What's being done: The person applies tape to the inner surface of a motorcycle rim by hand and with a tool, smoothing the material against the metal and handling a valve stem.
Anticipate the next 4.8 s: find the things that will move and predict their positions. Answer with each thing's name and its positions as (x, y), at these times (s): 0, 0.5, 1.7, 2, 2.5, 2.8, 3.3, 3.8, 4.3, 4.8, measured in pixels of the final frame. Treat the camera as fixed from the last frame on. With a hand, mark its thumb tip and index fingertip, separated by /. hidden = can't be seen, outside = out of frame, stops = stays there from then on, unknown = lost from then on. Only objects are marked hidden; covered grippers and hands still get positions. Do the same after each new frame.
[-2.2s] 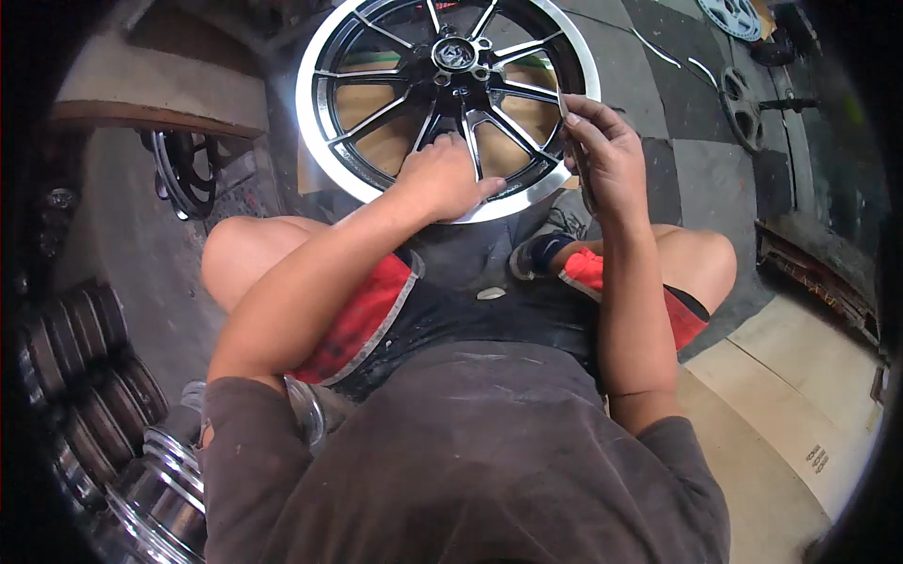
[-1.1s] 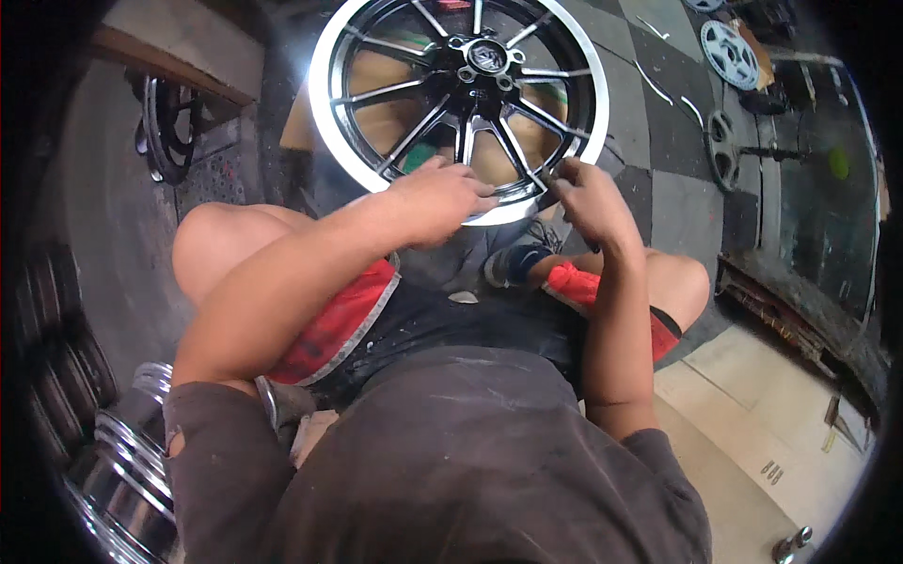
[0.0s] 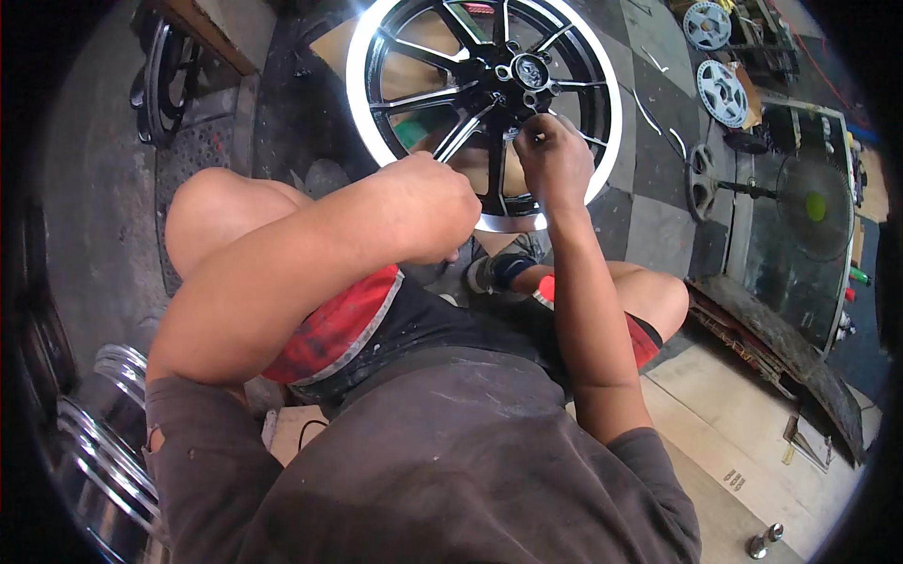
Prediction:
slim metal utility knife: (519, 137) hidden hidden hidden hidden hidden hidden hidden hidden (509, 192)
right hand: (520, 133)/(528, 129) (520, 134)/(528, 129) (521, 132)/(528, 130) (518, 139)/(524, 136) (509, 139)/(518, 137) (514, 138)/(520, 140) (516, 141)/(524, 141) (515, 177)/(522, 179) (510, 201)/(520, 196) (512, 208)/(519, 201)

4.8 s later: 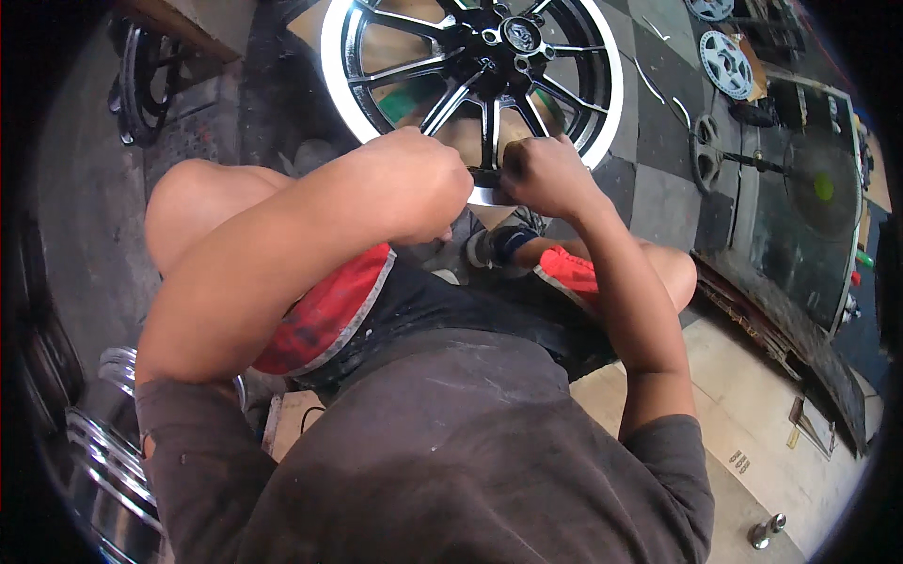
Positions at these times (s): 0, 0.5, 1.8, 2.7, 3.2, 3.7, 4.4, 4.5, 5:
slim metal utility knife: (505, 162) (527, 166) (520, 177) (528, 228) (454, 220) (568, 160) (595, 171) (594, 170) (606, 168)
left hand: (433, 235)/(422, 204) (435, 250)/(451, 198) (480, 307)/(478, 300) (483, 339)/(485, 329) (482, 354)/(479, 342) (470, 277)/(472, 250) (523, 174)/(487, 115) (524, 174)/(496, 119) (561, 207)/(558, 150)
right hand: (509, 179)/(516, 172) (533, 174)/(525, 157) (526, 178)/(516, 171) (506, 204)/(511, 200) (435, 186)/(441, 184) (559, 124)/(551, 102) (599, 136)/(590, 119) (599, 137)/(588, 121) (606, 136)/(599, 125)

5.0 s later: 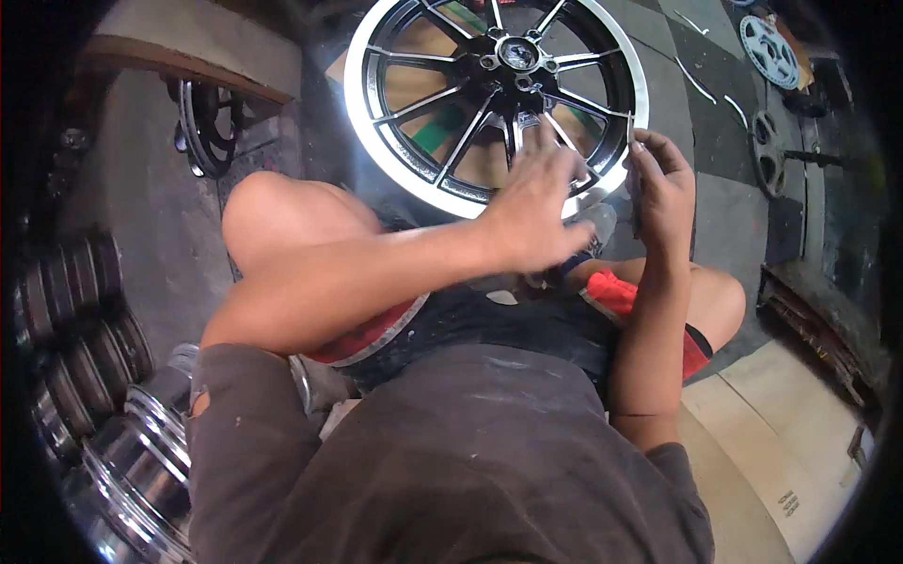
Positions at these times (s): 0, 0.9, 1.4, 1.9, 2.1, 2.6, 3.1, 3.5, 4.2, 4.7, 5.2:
slim metal utility knife: (634, 176) (606, 174) (559, 130) hidden hidden hidden hidden hidden hidden (574, 204) (593, 188)
left hand: (586, 222)/(576, 163) (475, 228)/(512, 194) (498, 258)/(523, 216) (471, 274)/(488, 233) (475, 276)/(491, 233) (470, 265)/(477, 251) (472, 269)/(480, 241) (471, 272)/(483, 235) (472, 261)/(477, 246) (474, 260)/(477, 244) (520, 255)/(514, 199)
right hand: (628, 142)/(622, 132) (601, 153)/(603, 145) (556, 121)/(567, 117) (542, 111)/(554, 108) (544, 111)/(554, 108) (547, 125)/(557, 120) (542, 123)/(549, 118) (546, 126)/(554, 122) (555, 173)/(565, 171) (555, 188)/(563, 179) (583, 163)/(591, 165)

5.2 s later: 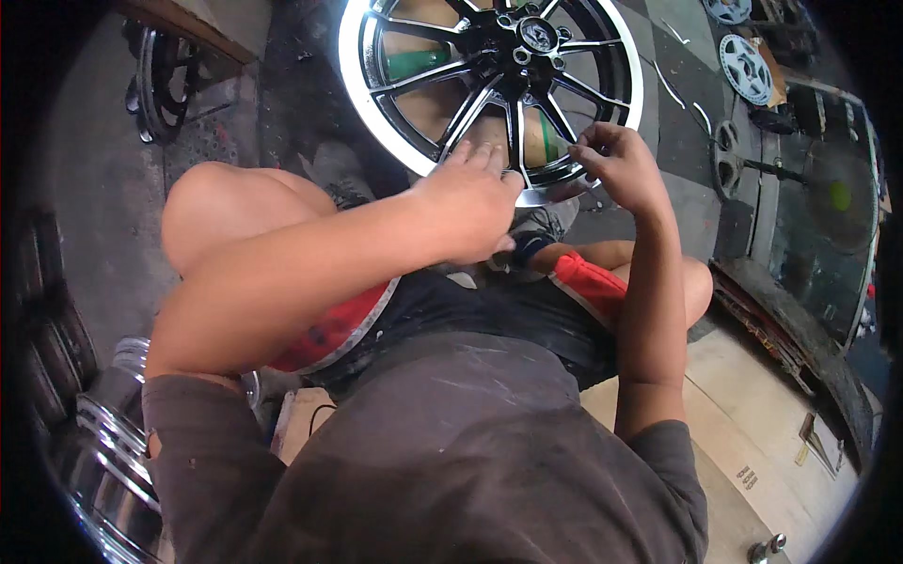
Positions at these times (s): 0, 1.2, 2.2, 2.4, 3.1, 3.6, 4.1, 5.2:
slim metal utility knife: (578, 180) (589, 175) (572, 220) (553, 228) (499, 230) (472, 226) (624, 177) (573, 195)
left hand: (502, 241)/(500, 183) (528, 253)/(522, 204) (475, 309)/(494, 286) (471, 313)/(494, 289) (474, 359)/(482, 343) (468, 349)/(467, 343) (472, 217)/(482, 190) (430, 206)/(434, 193)
right hand: (573, 155)/(578, 157) (589, 147)/(588, 142) (550, 205)/(545, 195) (535, 208)/(536, 199) (477, 195)/(483, 190) (456, 191)/(462, 183) (615, 133)/(613, 132) (550, 173)/(548, 162)

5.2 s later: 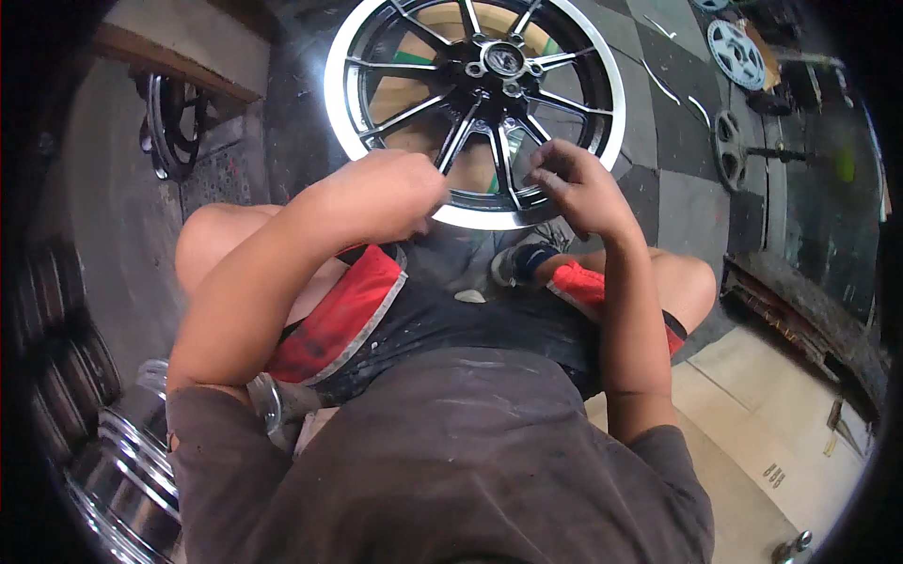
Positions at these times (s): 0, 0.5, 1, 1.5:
left hand: (419, 225)/(423, 213) (454, 269)/(465, 242) stops
right hand: (537, 183)/(534, 172) (518, 122)/(529, 119) stops

